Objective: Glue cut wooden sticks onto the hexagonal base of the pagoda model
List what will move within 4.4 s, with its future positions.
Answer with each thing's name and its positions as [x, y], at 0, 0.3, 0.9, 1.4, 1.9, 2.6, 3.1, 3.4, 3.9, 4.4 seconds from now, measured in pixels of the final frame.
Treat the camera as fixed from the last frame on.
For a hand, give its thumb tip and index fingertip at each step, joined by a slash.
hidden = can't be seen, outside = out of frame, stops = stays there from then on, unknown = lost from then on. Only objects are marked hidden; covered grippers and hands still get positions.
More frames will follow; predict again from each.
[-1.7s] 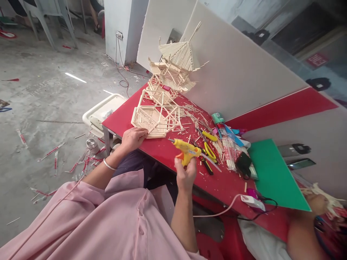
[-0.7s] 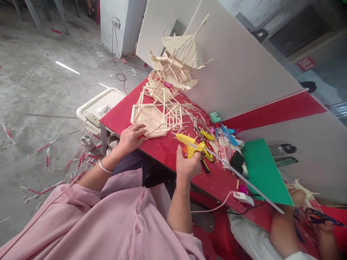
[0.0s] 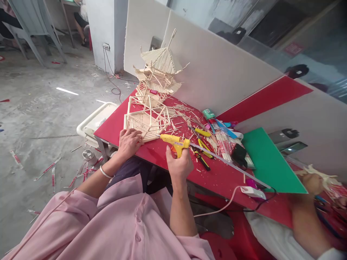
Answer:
yellow hot glue gun: [177, 143] [183, 135] [173, 111] [172, 105] [170, 105] [170, 106] [171, 104] [176, 98] [194, 93] [207, 96]
hexagonal wooden stick base with frame: [145, 121] [147, 115] [147, 112] [145, 110] [145, 110] [144, 111] [146, 108] [149, 106] [158, 116] hidden
left hand: [142, 140]/[142, 141] [144, 134]/[144, 133] [140, 128]/[140, 128] [140, 125]/[140, 126] [140, 126]/[139, 126] [140, 126]/[139, 126] [141, 123]/[140, 123] [146, 113]/[144, 115] [157, 106]/[147, 107] unknown
right hand: [169, 146]/[179, 147] [175, 140]/[186, 139] [171, 122]/[179, 114] [171, 117]/[178, 109] [171, 117]/[178, 109] [171, 117]/[177, 110] [174, 115]/[177, 108] [178, 110]/[181, 102] [194, 106]/[198, 95] [208, 110]/[212, 98]

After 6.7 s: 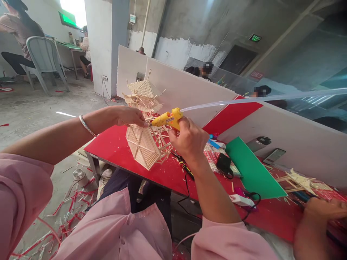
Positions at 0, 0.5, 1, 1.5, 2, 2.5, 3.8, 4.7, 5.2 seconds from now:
yellow hot glue gun: [170, 118] [173, 117] [181, 118] [183, 129] [178, 129] [176, 132] [183, 128] [171, 122] [167, 127]
hexagonal wooden stick base with frame: hidden hidden [150, 138] [143, 137] [139, 136] [140, 136] [144, 131] [139, 124] [139, 124]
right hand: [177, 128]/[176, 119] [179, 128]/[178, 119] [182, 129]/[185, 122] [187, 138]/[189, 132] [185, 137]/[186, 132] [186, 139]/[183, 133] [187, 137]/[188, 133] [177, 131]/[177, 127] [173, 135]/[173, 129]

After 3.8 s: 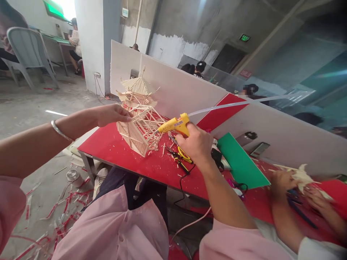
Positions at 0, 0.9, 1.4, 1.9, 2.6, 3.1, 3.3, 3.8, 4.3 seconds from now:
yellow hot glue gun: [177, 125] [165, 119] [162, 124] [162, 125] [161, 127] [163, 135] [165, 138] [174, 141] [177, 139]
hexagonal wooden stick base with frame: [139, 129] [135, 122] [134, 122] [135, 122] [126, 134] [128, 139] [131, 141] [138, 142] [137, 141]
left hand: [132, 121]/[130, 123] [120, 125]/[119, 128] [119, 125]/[119, 128] [120, 124]/[120, 128] [123, 120]/[117, 124] [130, 120]/[123, 124] [133, 124]/[127, 127] [141, 124]/[135, 127] [137, 123]/[134, 126]
right hand: [182, 134]/[183, 130] [172, 128]/[172, 124] [168, 132]/[168, 126] [168, 131]/[168, 127] [170, 133]/[167, 126] [173, 140]/[170, 134] [176, 142]/[172, 137] [186, 147]/[183, 141] [188, 146]/[187, 141]

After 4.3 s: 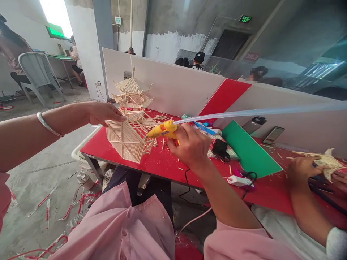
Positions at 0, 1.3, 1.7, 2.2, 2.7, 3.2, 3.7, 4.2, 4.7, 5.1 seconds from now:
yellow hot glue gun: [164, 130] [168, 121] [187, 110] [176, 110] [171, 97] stops
hexagonal wooden stick base with frame: [129, 137] [125, 134] [138, 144] [144, 146] [147, 133] [154, 126] [155, 125] stops
left hand: [126, 120]/[124, 123] [118, 113]/[116, 120] [113, 129]/[119, 132] [121, 140]/[125, 140] [126, 128]/[129, 129] [135, 121]/[139, 123] stops
right hand: [175, 135]/[174, 130] [174, 129]/[175, 119] [187, 122]/[195, 112] [180, 121]/[183, 110] [176, 105]/[178, 95] [178, 99]/[178, 92] stops

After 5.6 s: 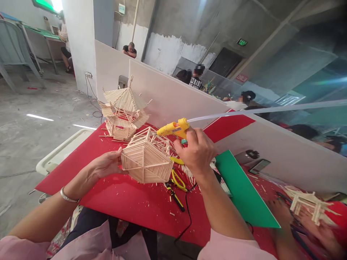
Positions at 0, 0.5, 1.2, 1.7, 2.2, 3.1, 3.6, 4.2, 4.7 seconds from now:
yellow hot glue gun: [176, 129] [178, 131] [195, 139] [193, 140] [192, 139] [194, 141] [194, 146] [193, 145] [191, 145]
right hand: [183, 139]/[183, 129] [185, 140]/[185, 129] [200, 150]/[201, 142] [200, 147]/[201, 139] [200, 149]/[200, 141] [200, 148]/[202, 144] [198, 153]/[200, 148] [199, 153]/[200, 148] [198, 154]/[198, 145]

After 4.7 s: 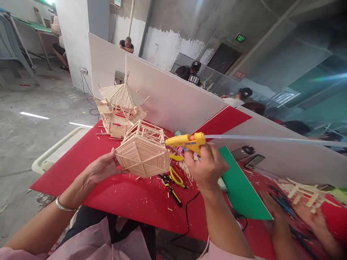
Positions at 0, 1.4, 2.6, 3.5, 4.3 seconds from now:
yellow hot glue gun: [189, 142] [184, 142] [172, 140] [188, 149] [220, 179]
hexagonal wooden stick base with frame: [143, 149] [141, 146] [139, 145] [136, 147] [143, 162]
left hand: [118, 151]/[125, 150] [115, 151]/[120, 154] [115, 152]/[121, 155] [122, 164]/[118, 161] [131, 180]/[126, 178]
right hand: [196, 150]/[196, 142] [188, 148]/[191, 143] [181, 146]/[180, 140] [186, 155]/[191, 155] [211, 182]/[221, 194]

